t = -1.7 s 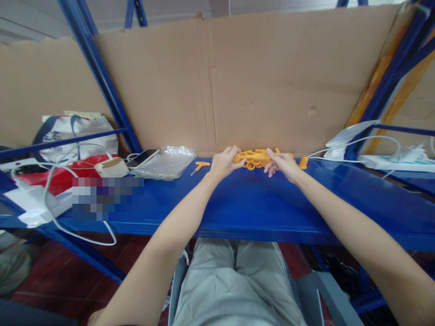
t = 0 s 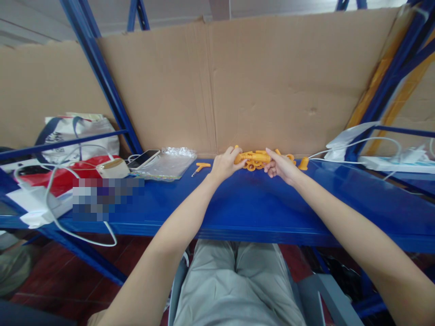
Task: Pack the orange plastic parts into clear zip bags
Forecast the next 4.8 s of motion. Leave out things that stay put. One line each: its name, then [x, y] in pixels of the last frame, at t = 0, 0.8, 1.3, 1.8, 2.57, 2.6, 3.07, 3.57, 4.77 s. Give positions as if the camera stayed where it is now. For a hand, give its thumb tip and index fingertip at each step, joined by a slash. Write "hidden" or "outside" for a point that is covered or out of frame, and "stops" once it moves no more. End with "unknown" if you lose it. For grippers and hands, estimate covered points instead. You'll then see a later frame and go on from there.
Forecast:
orange T-handle corkscrew with sleeve: [254, 157] [251, 174] [251, 174] [250, 173] [249, 171] [249, 171] [263, 147] [260, 148] [258, 151]
orange T-handle with metal spiral: [200, 167] [200, 167] [200, 167] [200, 167] [211, 171] [211, 171] [218, 174] stops
left hand: [245, 160]/[241, 153] [243, 181]/[249, 166] [243, 181]/[248, 161] [230, 170]/[225, 150] [220, 170]/[215, 168] [220, 170]/[215, 168] [220, 171]/[217, 170] stops
right hand: [264, 148]/[262, 161] [252, 181]/[254, 181] [257, 186]/[252, 178] [256, 183]/[250, 175] [259, 179]/[251, 174] [259, 178]/[251, 173] [266, 152]/[266, 151] [260, 148]/[262, 146] [297, 167]/[301, 158]

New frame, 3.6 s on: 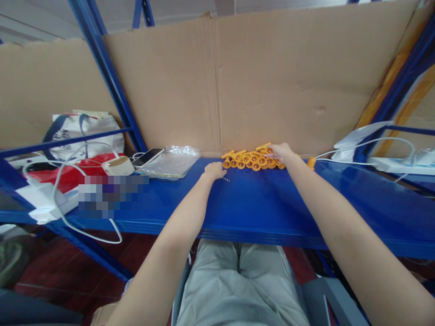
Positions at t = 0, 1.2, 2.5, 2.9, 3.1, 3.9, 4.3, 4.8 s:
orange T-handle with metal spiral: [223, 176] [224, 175] [222, 177] [228, 176] [233, 172] [233, 162] [234, 159] [236, 160]
orange flared plastic sleeve: [311, 163] [311, 163] [305, 165] [306, 163] [310, 156] [287, 148] [264, 157] [262, 159]
left hand: [225, 170]/[221, 170] [227, 171]/[223, 170] [219, 173]/[223, 169] [218, 179]/[223, 177] [224, 174]/[226, 174] [229, 165]/[228, 161] [231, 162]/[229, 157] [232, 162]/[231, 157]
right hand: [265, 147]/[267, 145] [303, 167]/[307, 157] [297, 170]/[304, 166] [301, 168]/[306, 165] [307, 163]/[311, 160] [285, 153]/[287, 146] [264, 161]/[260, 153] [261, 162]/[258, 155]

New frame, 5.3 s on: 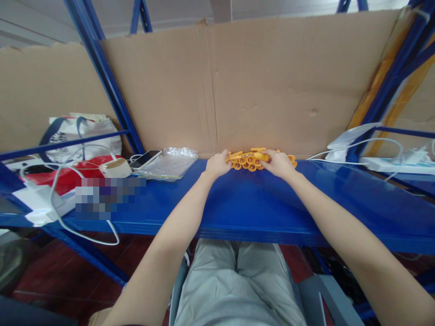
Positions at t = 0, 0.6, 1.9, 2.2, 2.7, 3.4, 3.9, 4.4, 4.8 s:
left hand: [228, 161]/[228, 157] [239, 160]/[238, 155] [237, 157]/[234, 154] [240, 159]/[236, 154] stops
right hand: [261, 160]/[259, 154] [260, 160]/[255, 152] [257, 152]/[258, 152] [261, 144]/[262, 158] [259, 146]/[261, 156] [263, 142]/[262, 158] [260, 142]/[260, 157] [260, 143]/[256, 155] [260, 147]/[256, 151]

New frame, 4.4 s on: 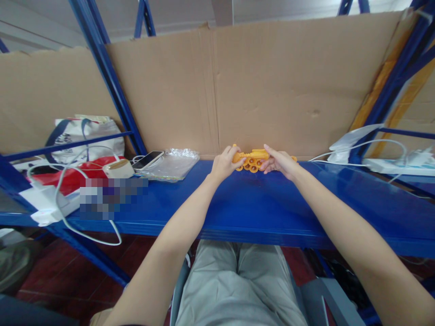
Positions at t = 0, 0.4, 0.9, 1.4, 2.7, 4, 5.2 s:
pile of orange plastic corkscrews: [258, 163] [258, 163] [258, 163] [258, 163] [252, 161] [271, 162] [271, 162]
left hand: [243, 158]/[239, 153] [242, 157]/[239, 153] [233, 152]/[233, 147] unknown
right hand: [262, 144]/[257, 157] [262, 149]/[257, 153] [265, 147]/[263, 152] [267, 146]/[267, 152] [272, 157]/[275, 149] [297, 158]/[296, 155] [294, 157]/[291, 155]

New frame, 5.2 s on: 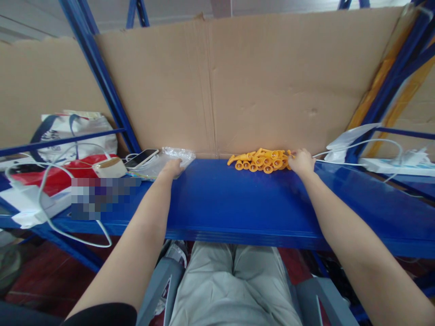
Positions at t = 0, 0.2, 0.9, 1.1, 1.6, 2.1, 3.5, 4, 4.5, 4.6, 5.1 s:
clear bag with colorful header: [167, 162] [168, 161] [212, 156] [221, 167] [218, 169] stops
orange T-handle corkscrew with sleeve: hidden hidden hidden hidden hidden hidden [241, 157] [252, 143] [251, 153] [252, 160] [249, 169]
left hand: [182, 167]/[180, 161] [181, 167]/[180, 166] [217, 168]/[220, 169] [224, 177]/[230, 182] [228, 170]/[225, 163] [219, 170]/[213, 164] unknown
right hand: [291, 156]/[288, 154] [291, 156]/[289, 154] [291, 157]/[289, 156] [291, 156]/[288, 155] [291, 156]/[288, 153] [260, 153]/[259, 146] [245, 158]/[245, 156] [260, 148]/[259, 139] [260, 154]/[259, 146] [260, 156]/[260, 151] [256, 162]/[257, 159]

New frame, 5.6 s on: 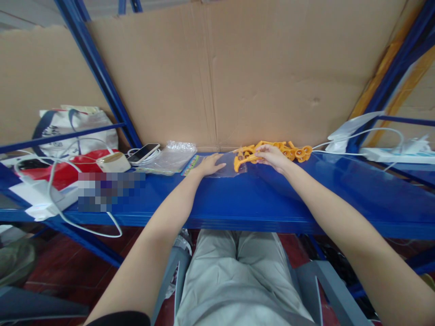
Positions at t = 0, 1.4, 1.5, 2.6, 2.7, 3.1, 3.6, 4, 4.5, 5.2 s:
clear bag with colorful header: hidden [223, 165] [223, 166] [252, 163] [252, 160] [249, 163] [244, 172] [238, 163] [236, 165] [232, 168]
orange T-handle corkscrew with sleeve: [248, 159] [246, 165] [246, 165] [237, 157] [236, 158] [234, 161] [231, 170] [229, 169] [225, 171] [226, 174]
right hand: [254, 155]/[256, 151] [249, 169]/[243, 165] [248, 169]/[241, 166] [242, 160]/[239, 154] [241, 161]/[239, 155] [241, 165]/[238, 159] [241, 175]/[235, 168] [240, 172]/[236, 164] [241, 172]/[236, 168] [242, 168]/[237, 164]

